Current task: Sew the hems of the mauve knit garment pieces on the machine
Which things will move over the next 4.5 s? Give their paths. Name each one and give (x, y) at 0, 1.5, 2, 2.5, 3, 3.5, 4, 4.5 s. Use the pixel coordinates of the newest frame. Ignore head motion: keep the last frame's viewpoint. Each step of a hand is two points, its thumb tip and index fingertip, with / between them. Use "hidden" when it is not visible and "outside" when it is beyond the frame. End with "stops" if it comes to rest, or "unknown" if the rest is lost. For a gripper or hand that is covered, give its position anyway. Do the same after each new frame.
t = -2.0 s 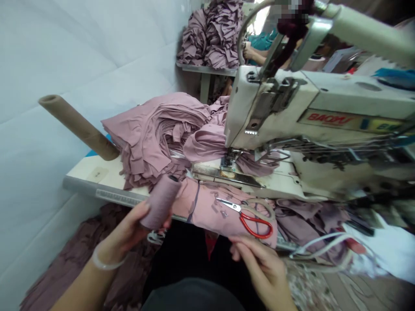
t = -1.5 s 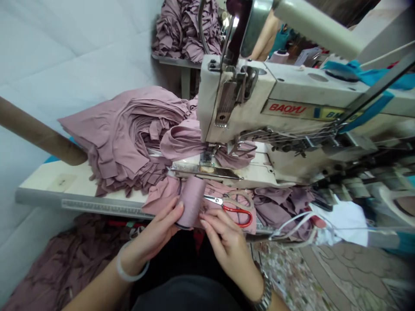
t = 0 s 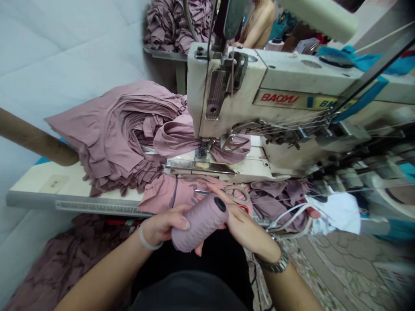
mauve thread cone: (200, 223) (189, 201) (184, 191) (167, 177) (214, 186) (209, 185) stops
left hand: (186, 228)/(214, 226) (180, 195)/(203, 204) (180, 190)/(194, 177) (169, 179)/(177, 177) (212, 199)/(213, 178) (200, 224)/(208, 231) (184, 221)/(191, 211) (203, 248)/(206, 233)
right hand: (218, 202)/(204, 187) (226, 202)/(223, 201) (195, 239)/(188, 234) (219, 229)/(215, 233) (238, 250)/(234, 252) (219, 227)/(214, 226) (211, 229)/(207, 230) (209, 231)/(205, 230)

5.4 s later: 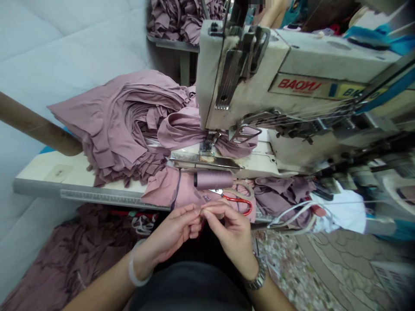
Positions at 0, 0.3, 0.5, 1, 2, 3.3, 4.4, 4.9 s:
left hand: (202, 209)/(201, 217) (212, 218)/(219, 231) (207, 206)/(213, 212) (213, 205)/(216, 207) (212, 205)/(214, 202) (216, 209)/(215, 213) (215, 213)/(214, 214) (214, 213)/(213, 214)
right hand: (207, 214)/(205, 214) (215, 206)/(211, 205) (215, 216)/(210, 208) (219, 215)/(218, 213) (217, 211)/(214, 214) (248, 211)/(244, 214) (247, 202)/(244, 207) (246, 200)/(243, 206)

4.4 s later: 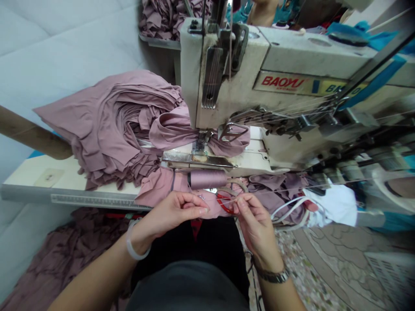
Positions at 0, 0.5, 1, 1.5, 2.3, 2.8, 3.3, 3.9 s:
red-handled scissors: (220, 197) (220, 197) (220, 197) (220, 197) (220, 197) (221, 197) (242, 226) (251, 237)
left hand: (208, 212)/(207, 213) (207, 213)/(206, 213) (197, 201)/(202, 196) (200, 239)/(208, 237) (208, 244)/(195, 240) (204, 242)/(213, 225) (203, 233)/(214, 208) (209, 221)/(213, 195)
right hand: (240, 200)/(237, 205) (239, 198)/(237, 204) (232, 236)/(231, 246) (202, 265)/(201, 273) (208, 252)/(204, 253) (236, 202)/(227, 186) (248, 227)/(244, 225) (242, 247)/(249, 241)

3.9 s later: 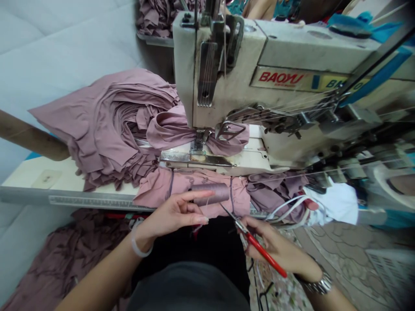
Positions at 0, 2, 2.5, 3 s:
mauve thread cone: (211, 192) (203, 209) (184, 188) (177, 189)
red-handled scissors: (250, 237) hidden (203, 197) (203, 197)
left hand: (207, 222)/(212, 194) (192, 222)/(209, 204) (175, 190)/(193, 192) (162, 191)/(185, 184)
right hand: (242, 248)/(248, 241) (218, 196)/(209, 183) (270, 185)/(258, 202) (291, 205)/(273, 201)

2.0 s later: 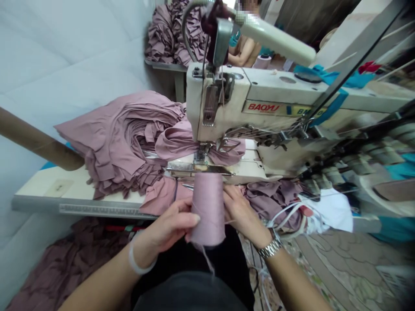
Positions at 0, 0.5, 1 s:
mauve thread cone: (208, 209) (191, 193) (185, 193)
left hand: (199, 221)/(212, 207) (182, 195)/(197, 197) (171, 195)/(190, 190)
right hand: (220, 202)/(211, 191) (264, 190)/(254, 204) (284, 208)/(269, 206)

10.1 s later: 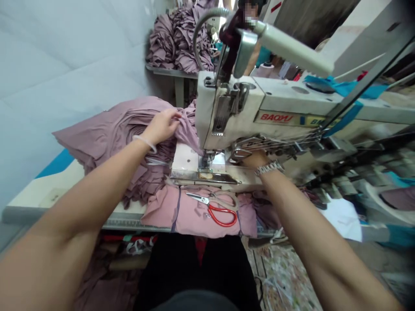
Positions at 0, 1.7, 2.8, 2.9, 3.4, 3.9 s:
mauve knit garment piece: (189, 134) (188, 132) (192, 142) (192, 145) (221, 161) (217, 160)
left hand: (178, 125)/(182, 120) (163, 113)/(166, 111) (145, 152)/(154, 139) (145, 154)/(151, 142) (153, 166)/(146, 161) (132, 161)/(126, 165)

